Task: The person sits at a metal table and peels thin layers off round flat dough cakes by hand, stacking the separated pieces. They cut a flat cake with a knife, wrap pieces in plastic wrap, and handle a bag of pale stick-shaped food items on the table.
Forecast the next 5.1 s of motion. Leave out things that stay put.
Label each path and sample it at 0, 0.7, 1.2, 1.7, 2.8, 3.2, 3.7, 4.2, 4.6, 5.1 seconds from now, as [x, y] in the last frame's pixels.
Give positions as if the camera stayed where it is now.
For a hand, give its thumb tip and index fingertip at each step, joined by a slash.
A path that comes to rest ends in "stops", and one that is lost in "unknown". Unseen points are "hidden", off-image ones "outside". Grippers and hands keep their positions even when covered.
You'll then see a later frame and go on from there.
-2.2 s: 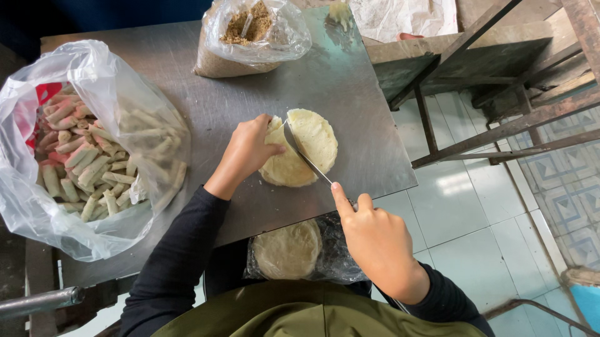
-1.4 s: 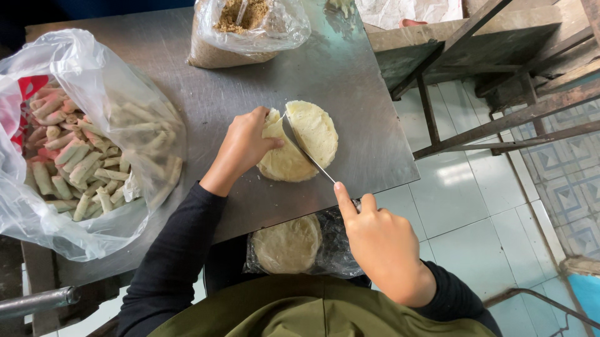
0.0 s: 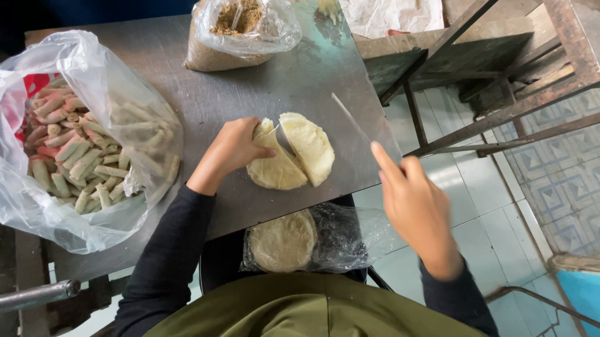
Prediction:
steel kitchen knife: [364, 134] [342, 120] stops
stack of dough sheets cut into wedges: [291, 153] [291, 157] [291, 161] [253, 128] [246, 174] [272, 146] [269, 112] [279, 148] [282, 150] [283, 151]
left hand: [272, 152]/[258, 130] [274, 151]/[259, 136] [274, 143]/[259, 131] [237, 116]/[220, 106] [237, 187]/[235, 142] [275, 137]/[234, 77] [252, 132]/[253, 129] [257, 151]/[240, 144] [275, 165]/[263, 144] [268, 153]/[271, 127]
right hand: [381, 180]/[374, 149] [300, 137]/[302, 115] [337, 157]/[333, 149] [410, 180]/[413, 170] [272, 194]/[214, 127] [272, 161]/[246, 106] [298, 101]/[294, 90] [299, 148]/[303, 137] [292, 164]/[294, 137] [305, 147]/[292, 132]

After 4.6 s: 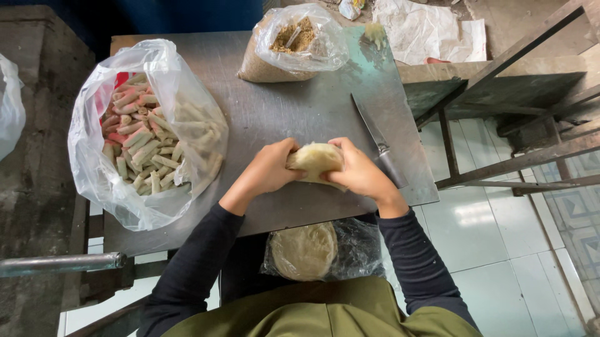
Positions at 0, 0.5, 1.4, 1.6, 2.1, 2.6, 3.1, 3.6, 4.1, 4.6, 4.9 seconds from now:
steel kitchen knife: [378, 140] [378, 140] [378, 140] [378, 140] [381, 136] [341, 164] [335, 160] [331, 152] [328, 146] [326, 146] [334, 163]
stack of dough sheets cut into wedges: [315, 162] [317, 162] [320, 144] [325, 144] [325, 144] [324, 150] stops
left hand: [306, 175]/[297, 154] [301, 163]/[308, 139] [311, 144]/[294, 134] [319, 168]/[300, 123] [317, 178]/[305, 111] [299, 161]/[345, 138] [295, 165]/[339, 146] stops
right hand: [323, 176]/[327, 151] [337, 162]/[327, 146] [330, 133]/[339, 128] [349, 136]/[362, 114] [386, 170]/[394, 158] [351, 195]/[350, 166] [347, 195]/[343, 166] [340, 191]/[336, 159] [335, 181]/[332, 150] [334, 179]/[330, 150] [345, 197]/[343, 168]

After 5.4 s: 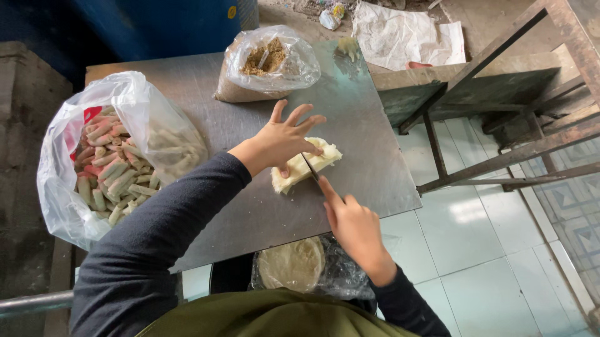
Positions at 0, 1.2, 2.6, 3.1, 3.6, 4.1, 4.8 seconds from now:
steel kitchen knife: [313, 172] [363, 125] [355, 134] stops
stack of dough sheets cut into wedges: [306, 165] [306, 160] [307, 156] [301, 175] [314, 191] [337, 193] [403, 185]
left hand: [279, 180]/[318, 158] [297, 160]/[274, 137] [296, 162]/[291, 150] [295, 157]/[295, 166] [318, 164]/[325, 169] [323, 111]/[365, 145] unknown
right hand: [328, 205]/[322, 177] [377, 162]/[376, 135] [321, 157]/[307, 130] [328, 187]/[301, 178] [329, 206]/[298, 197] [349, 217]/[317, 183] [395, 202]/[387, 173]

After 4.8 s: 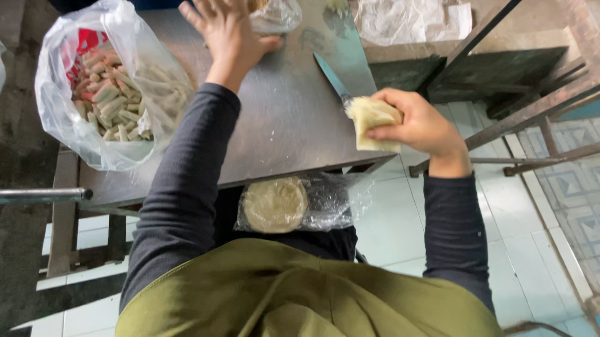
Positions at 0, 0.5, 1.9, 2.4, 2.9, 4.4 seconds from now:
stack of dough sheets cut into wedges: [375, 123] [376, 114] [325, 124] [317, 130] [310, 113] [228, 80]
whole round stack of dough sheets: [275, 204] [275, 204] [275, 204] [275, 204] [275, 204] [261, 201]
clear plastic wrapper bag: [314, 202] [314, 202] [314, 202] [314, 202] [314, 202] [274, 209]
plastic bag of brown crumbly filling: [272, 19] [243, 5] [251, 32] stops
plastic bag of pale stick-shaped rolls: [112, 89] [112, 89] [134, 108] [128, 113] stops
right hand: [367, 139]/[361, 113] [375, 126]/[369, 103] [331, 136]/[322, 121] [323, 140]/[314, 125] [311, 115]/[305, 106] [291, 236]/[280, 223]

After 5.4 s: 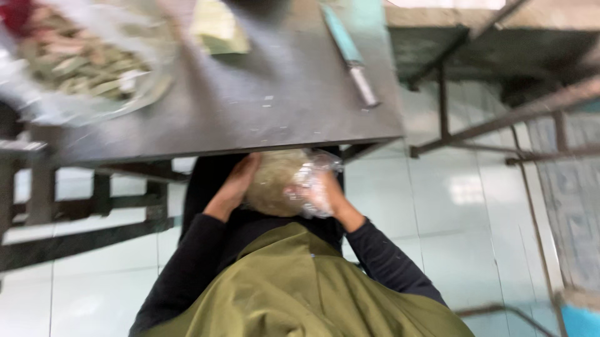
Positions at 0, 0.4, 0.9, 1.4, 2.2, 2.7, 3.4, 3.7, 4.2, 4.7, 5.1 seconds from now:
stack of dough sheets cut into wedges: [218, 28] [218, 28] [218, 28] [218, 28] [218, 28] [218, 28] [218, 28] [218, 28] [218, 28] [219, 36] [258, 28]
whole round stack of dough sheets: [277, 183] [288, 185] [309, 188] [325, 191] [311, 179] [354, 197] [294, 94] [285, 99] [263, 97] stops
clear plastic wrapper bag: [306, 183] [314, 186] [336, 184] [343, 177] [332, 182] [294, 188] [294, 211] [270, 196] [293, 188] [287, 184] [279, 174]
left hand: [257, 149]/[264, 149] [265, 156]/[279, 158] [296, 170]/[300, 172] [313, 160]/[322, 169] [279, 170]/[283, 171] [222, 164]/[216, 170] [255, 191]/[271, 169] [224, 140]/[220, 117] [319, 195]/[296, 175] [334, 243]/[329, 220] [309, 195]/[310, 193]
right hand: [290, 192]/[296, 168] [307, 190]/[321, 167] [343, 182]/[351, 169] [341, 181]/[346, 153] [315, 196]/[311, 176] [380, 194]/[378, 164] [314, 71]/[311, 56] [295, 70]/[303, 44] [285, 30]/[294, 35] [205, 48]/[226, 40] [269, 54]/[265, 32]

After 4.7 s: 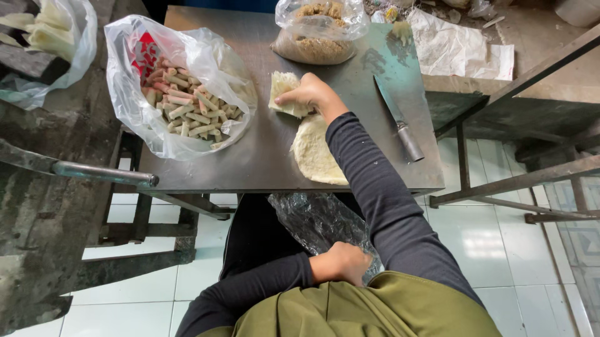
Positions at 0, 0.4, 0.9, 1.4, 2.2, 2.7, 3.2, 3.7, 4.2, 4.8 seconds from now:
stack of dough sheets cut into wedges: [289, 95] [337, 95] [378, 237] [314, 197] [268, 64] [247, 27] [249, 34] stops
whole round stack of dough sheets: [317, 152] [317, 152] [317, 152] [317, 152] [317, 152] [317, 152] [328, 139] [329, 146] [272, 91] [276, 84]
clear plastic wrapper bag: [323, 225] [324, 214] [323, 212] [333, 227] [327, 116] [286, 66] [288, 87] [261, 71] [259, 54] [259, 54]
left hand: [366, 288]/[360, 264] [347, 236]/[347, 235] [352, 213]/[359, 211] [390, 287]/[399, 272] [278, 108]/[243, 70] [293, 63]/[294, 22] [306, 110]/[298, 78] [282, 101]/[292, 89] [241, 95]/[230, 66] [266, 124]/[256, 94]
right hand: [271, 102]/[285, 95] [337, 113]/[332, 95] [374, 240]/[369, 223] [317, 180]/[310, 174] [264, 32]/[258, 28] [240, 22]/[234, 24] [339, 137]/[338, 117] [338, 148]/[338, 124] [284, 86]/[290, 69] [296, 127]/[275, 95]

